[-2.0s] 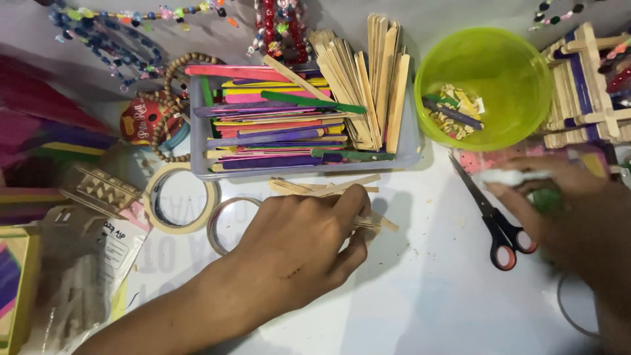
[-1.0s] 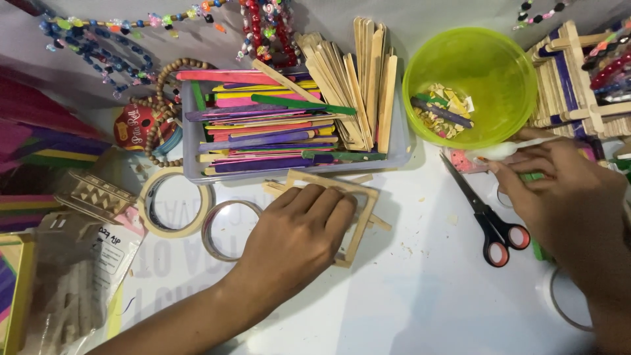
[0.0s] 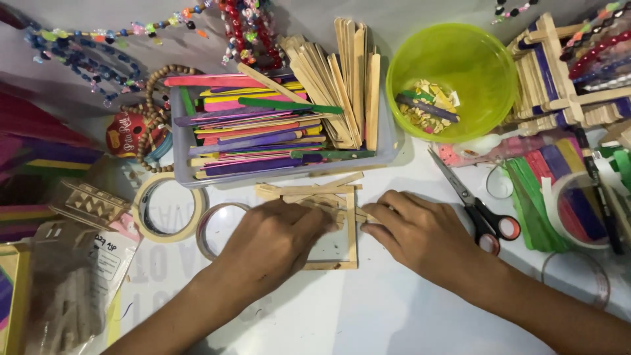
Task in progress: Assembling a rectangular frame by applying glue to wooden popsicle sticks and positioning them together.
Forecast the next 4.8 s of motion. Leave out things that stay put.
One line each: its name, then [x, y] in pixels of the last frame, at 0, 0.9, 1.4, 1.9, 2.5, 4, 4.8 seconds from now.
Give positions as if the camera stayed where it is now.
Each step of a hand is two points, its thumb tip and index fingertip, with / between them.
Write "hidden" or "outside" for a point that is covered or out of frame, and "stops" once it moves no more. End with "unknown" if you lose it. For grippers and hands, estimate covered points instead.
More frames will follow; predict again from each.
rectangular popsicle stick frame: [315, 227] [315, 227] [315, 227] [315, 227] [323, 228] [351, 229] [364, 228]
plain wooden popsicle stick: [361, 214] [361, 214] [361, 214] [363, 212] [390, 210] [473, 211] [395, 227]
left hand: [312, 230]/[322, 230] [378, 267]/[361, 250] [375, 260]/[361, 254] [341, 244]/[353, 247] [356, 246]/[353, 239] [379, 272]/[353, 263] [366, 229]/[355, 188]
right hand: [366, 224]/[368, 212] [378, 280]/[383, 262] [386, 258]/[382, 251] [378, 225]/[380, 216] [410, 216]/[404, 206] [476, 224]/[482, 234] [421, 241]/[424, 232]

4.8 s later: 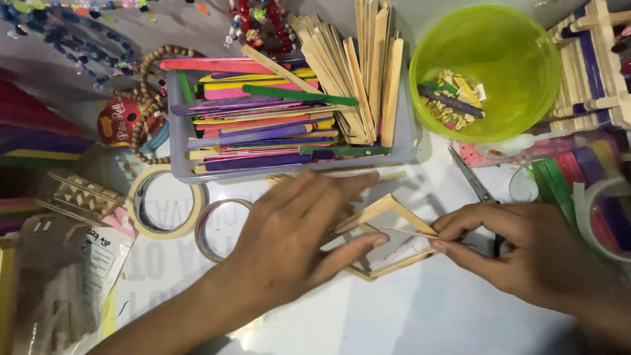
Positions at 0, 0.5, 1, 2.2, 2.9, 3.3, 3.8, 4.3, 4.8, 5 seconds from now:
rectangular popsicle stick frame: [380, 237] [395, 241] [396, 252] [396, 251] [392, 253] [390, 247] [398, 243] [399, 225] [381, 235] [381, 239]
plain wooden popsicle stick: [410, 233] [418, 220] [417, 230] [408, 227] [406, 230] [403, 239] hidden hidden hidden hidden
left hand: [384, 240]/[373, 194] [380, 236]/[380, 218] [388, 238]/[384, 233] [381, 238]/[381, 231] [379, 241]/[373, 232] [376, 255]/[370, 242] [340, 259]/[350, 233] [343, 247]/[356, 225] [344, 257]/[344, 243] [346, 261]/[346, 248]
right hand: [438, 249]/[442, 239] [446, 241]/[450, 239] [438, 250]/[445, 237] [438, 244]/[441, 229] [430, 244]/[439, 233] [428, 246]/[442, 237] [460, 251]/[465, 228] [458, 245]/[466, 226] [447, 256]/[456, 245] [442, 258]/[451, 246]

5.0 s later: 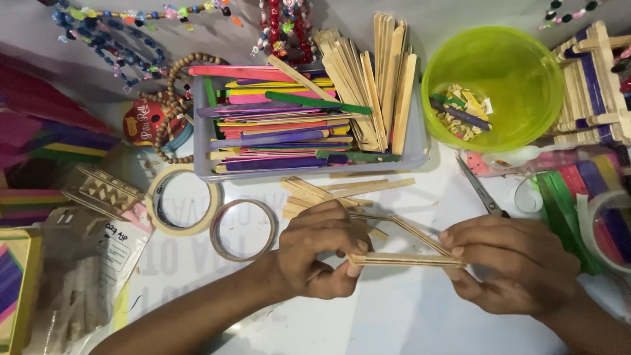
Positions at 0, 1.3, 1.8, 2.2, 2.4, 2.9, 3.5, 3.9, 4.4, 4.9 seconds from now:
rectangular popsicle stick frame: [392, 242] [376, 236] [386, 255] [402, 272] [428, 267] [393, 252] [411, 256] [393, 233] [400, 184] [413, 194]
white glue bottle with long nozzle: [520, 156] [520, 156] [524, 155] [579, 203] [575, 192] outside outside [554, 193] [549, 199] [563, 196]
left hand: [360, 261]/[360, 249] [361, 262]/[362, 254] [375, 272]/[380, 264] [392, 273]/[387, 269] [418, 274]/[421, 261] [387, 260]/[390, 250] [395, 253]/[389, 252] [389, 214]/[393, 200] [351, 153]/[349, 141] [356, 159]/[380, 148]
right hand: [450, 263]/[458, 252] [498, 174]/[571, 203] [499, 168]/[573, 195] [525, 199]/[503, 185] [507, 194]/[516, 173] [619, 210]/[612, 173] outside [537, 215]/[526, 190] [476, 202]/[480, 182] [487, 193]/[495, 174]

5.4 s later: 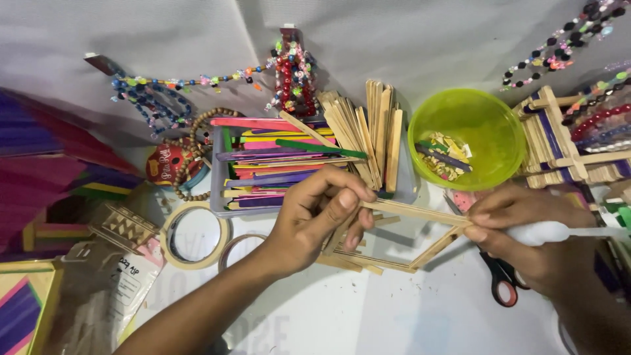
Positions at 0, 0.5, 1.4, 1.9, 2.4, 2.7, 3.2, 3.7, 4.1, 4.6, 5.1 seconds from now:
rectangular popsicle stick frame: [396, 235] [395, 246] [400, 249] [399, 239] [403, 223] [406, 228] [400, 223] [397, 241] [412, 262] [402, 276] [400, 298]
white glue bottle with long nozzle: [537, 234] [535, 227] [542, 225] [539, 225] [551, 229] [551, 229] [548, 234] [538, 243] [540, 231] [585, 224] [561, 220]
left hand: [351, 198]/[365, 199] [348, 180]/[365, 183] [354, 190]/[370, 196] [361, 205]/[373, 206] [372, 213]/[376, 191] [374, 214]/[381, 203] [375, 210]/[374, 189] [381, 236]/[379, 222] [397, 262]/[401, 248] [393, 263]/[396, 248] [390, 268]/[394, 257]
right hand: [467, 232]/[478, 221] [480, 237]/[478, 217] [475, 238]/[484, 225] [472, 231]/[480, 223] [486, 218]/[488, 217] [484, 215]/[489, 217] [483, 224]/[484, 222] [483, 274]/[471, 241] [515, 253]/[506, 239] [566, 240]/[561, 209] [570, 236]/[533, 211]

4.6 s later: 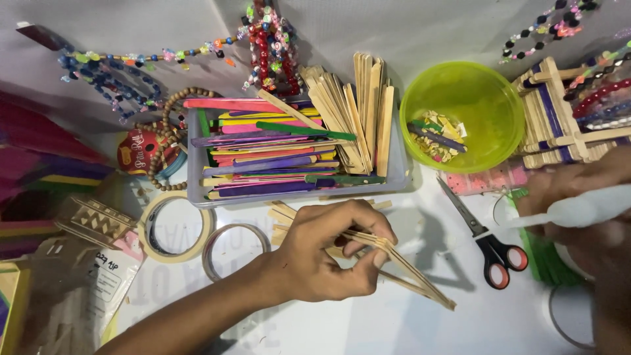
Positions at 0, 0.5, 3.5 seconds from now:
rectangular popsicle stick frame: [394, 267] [392, 290] [338, 246]
white glue bottle with long nozzle: [590, 207] [566, 204] hidden
left hand: [385, 253]/[388, 237] [381, 258]/[386, 246] [380, 255]/[369, 256]
right hand: [568, 224]/[565, 192] [576, 222]/[535, 194] unknown

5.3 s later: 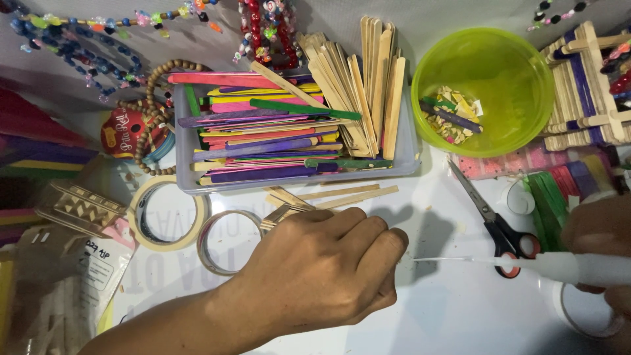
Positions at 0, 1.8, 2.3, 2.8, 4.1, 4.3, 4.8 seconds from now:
rectangular popsicle stick frame: [340, 242] [396, 287] [396, 284] [389, 258] [436, 210] [446, 216] [425, 240]
white glue bottle with long nozzle: hidden hidden hidden [595, 203] [565, 176] [581, 179] [544, 200]
left hand: [383, 249]/[371, 254] [387, 261]/[396, 250] [387, 261]/[396, 248] [375, 227]/[377, 216] [338, 158]/[360, 124] [309, 134]/[347, 108] [371, 190]/[360, 143]

